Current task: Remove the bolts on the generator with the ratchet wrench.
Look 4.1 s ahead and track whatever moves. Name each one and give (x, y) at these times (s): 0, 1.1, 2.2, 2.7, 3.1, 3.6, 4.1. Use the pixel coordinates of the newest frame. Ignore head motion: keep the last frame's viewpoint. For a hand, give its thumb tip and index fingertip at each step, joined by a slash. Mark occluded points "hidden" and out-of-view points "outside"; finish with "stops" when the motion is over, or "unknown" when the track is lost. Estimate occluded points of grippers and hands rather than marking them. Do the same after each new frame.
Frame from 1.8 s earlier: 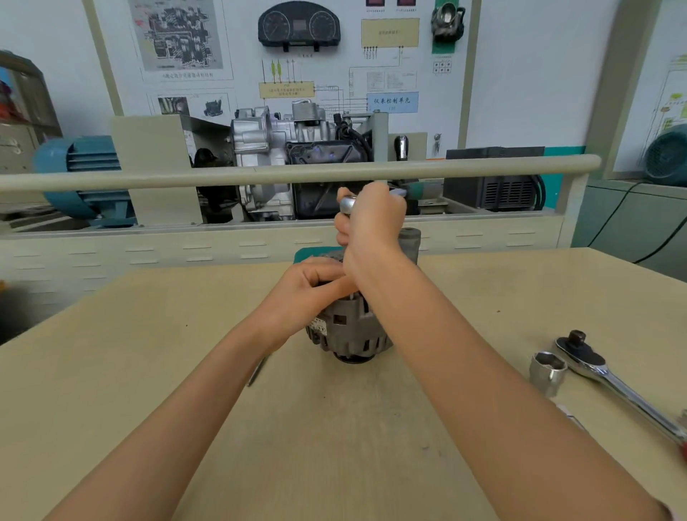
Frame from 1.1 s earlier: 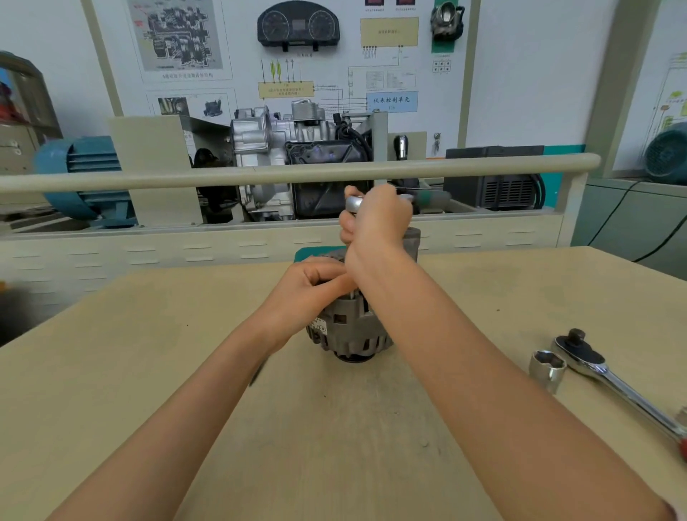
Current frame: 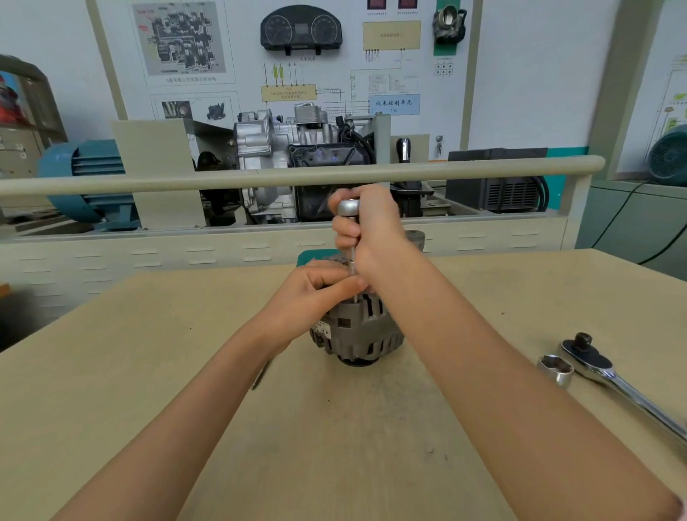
ratchet wrench with green handle and socket extension: (349, 208) (345, 212) (365, 205) (350, 208) (348, 209) (341, 210) (348, 206)
left hand: (370, 278)/(377, 296) (363, 281)/(382, 284) (363, 278)/(376, 290) (364, 278)/(372, 299) (362, 282)/(374, 292) (367, 279)/(362, 302) (365, 277)/(381, 285)
right hand: (346, 199)/(337, 194) (306, 202)/(307, 203) (381, 206)/(374, 196) (339, 198)/(336, 196) (313, 197)/(314, 200) (348, 197)/(334, 190) (321, 197)/(323, 188)

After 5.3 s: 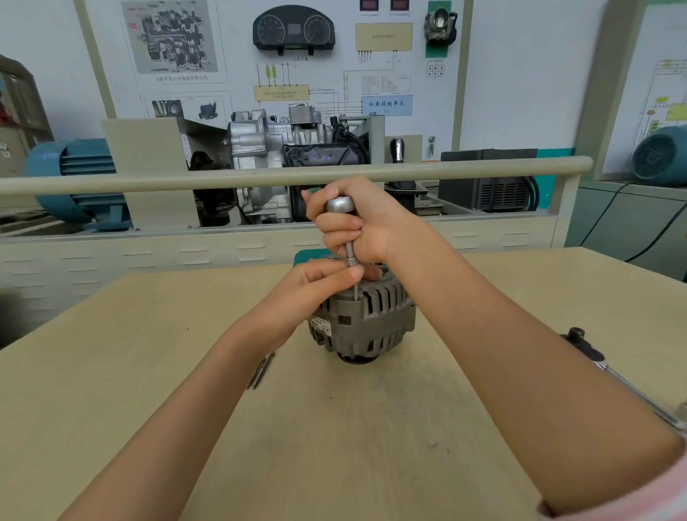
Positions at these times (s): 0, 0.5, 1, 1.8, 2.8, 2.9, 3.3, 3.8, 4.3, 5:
ratchet wrench with green handle and socket extension: (340, 205) (345, 204) (378, 207) (334, 207) (343, 205) stops
left hand: (364, 270)/(383, 273) (367, 269)/(383, 279) (364, 265)/(383, 268) (362, 264)/(382, 274) (367, 272)/(382, 280) (369, 270)/(388, 272) (368, 272)/(380, 288) (367, 273)/(384, 277) (361, 266)/(382, 268) (362, 270)/(383, 271)
right hand: (317, 205)/(317, 191) (355, 203)/(347, 184) (360, 204)/(371, 195) (320, 201)/(321, 189) (353, 201)/(339, 192) (334, 199)/(332, 190) (367, 194)/(356, 182) (328, 200)/(325, 190) (327, 197)/(330, 189) (320, 198)/(324, 189)

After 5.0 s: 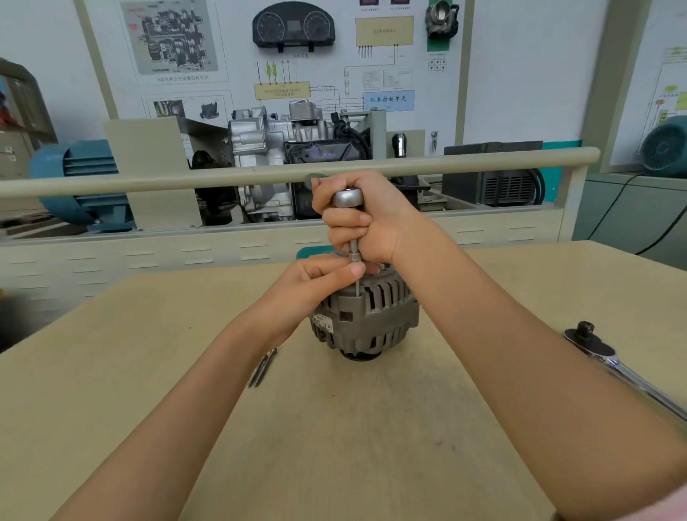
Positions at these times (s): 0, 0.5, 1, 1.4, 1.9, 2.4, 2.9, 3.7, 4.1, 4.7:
ratchet wrench with green handle and socket extension: (347, 199) (345, 197) (344, 198) (341, 197) (351, 197) (358, 197) (354, 197) (367, 195) (345, 196) (340, 199)
left hand: (362, 264)/(384, 266) (363, 260)/(384, 261) (366, 265)/(385, 266) (364, 265)/(380, 275) (367, 268)/(379, 281) (365, 265)/(382, 274) (366, 268)/(383, 272) (367, 266)/(384, 272) (361, 265)/(378, 268) (360, 266)/(381, 265)
right hand: (319, 192)/(322, 182) (317, 195)/(320, 184) (314, 190)/(308, 182) (346, 194)/(333, 183) (367, 192)/(355, 178) (373, 189)/(360, 177) (345, 193)/(340, 183) (366, 193)/(365, 183) (322, 190)/(329, 182) (307, 189)/(311, 182)

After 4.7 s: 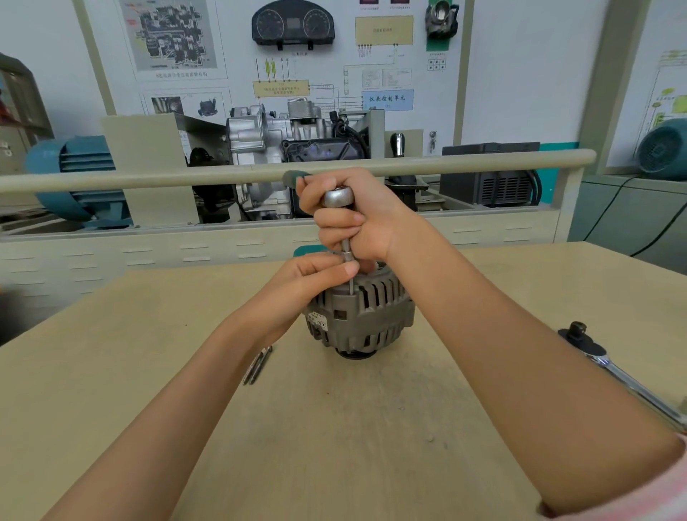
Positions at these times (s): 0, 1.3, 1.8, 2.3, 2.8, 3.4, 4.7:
left hand: (356, 265)/(377, 264) (356, 264)/(375, 268) (358, 265)/(377, 264) (358, 265)/(378, 266) (360, 268)/(376, 271) (359, 270)/(373, 278) (360, 267)/(376, 272)
right hand: (304, 189)/(307, 182) (328, 190)/(330, 183) (313, 190)/(301, 184) (326, 189)/(317, 181) (351, 188)/(338, 182) (351, 188)/(342, 177) (334, 187)/(330, 184)

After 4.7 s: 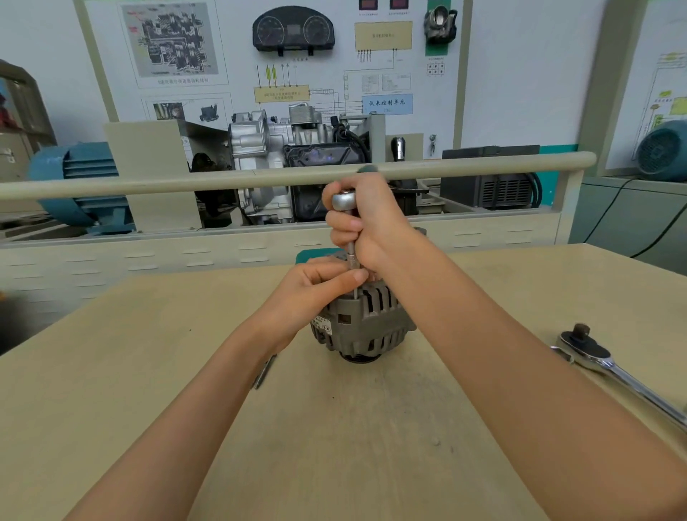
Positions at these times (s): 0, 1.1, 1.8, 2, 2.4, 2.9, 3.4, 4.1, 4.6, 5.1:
right hand: (338, 192)/(334, 190) (334, 188)/(336, 187) (349, 188)/(336, 184) (357, 195)/(346, 184) (368, 190)/(360, 185) (334, 191)/(334, 188) (328, 194)/(330, 189) (349, 191)/(336, 185) (332, 187)/(327, 181) (324, 194)/(317, 181)

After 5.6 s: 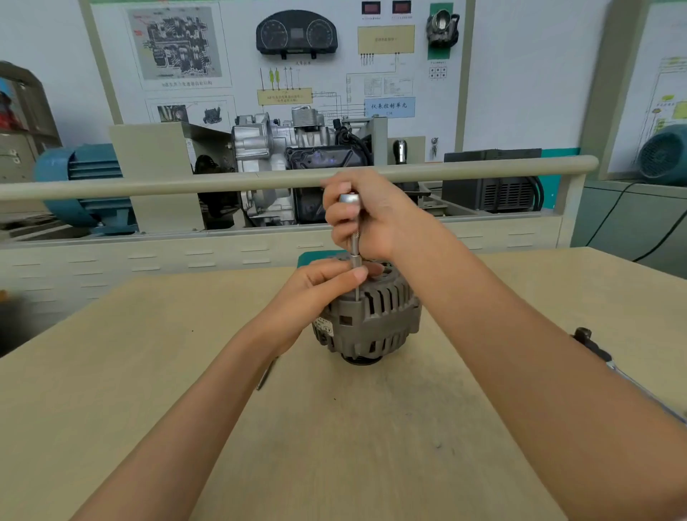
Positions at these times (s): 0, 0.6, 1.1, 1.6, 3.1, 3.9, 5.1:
ratchet wrench with green handle and socket extension: (349, 200) (348, 201) (348, 201) (344, 201) (350, 200) (345, 202) (382, 202)
left hand: (366, 271)/(384, 266) (365, 268)/(387, 269) (365, 268)/(386, 276) (365, 272)/(378, 293) (368, 272)/(382, 280) (366, 277)/(379, 287) (365, 268)/(381, 274)
right hand: (322, 186)/(340, 183) (330, 195)/(341, 187) (349, 201)/(341, 190) (363, 195)/(356, 181) (340, 194)/(333, 182) (367, 194)/(355, 184) (379, 206)/(372, 193)

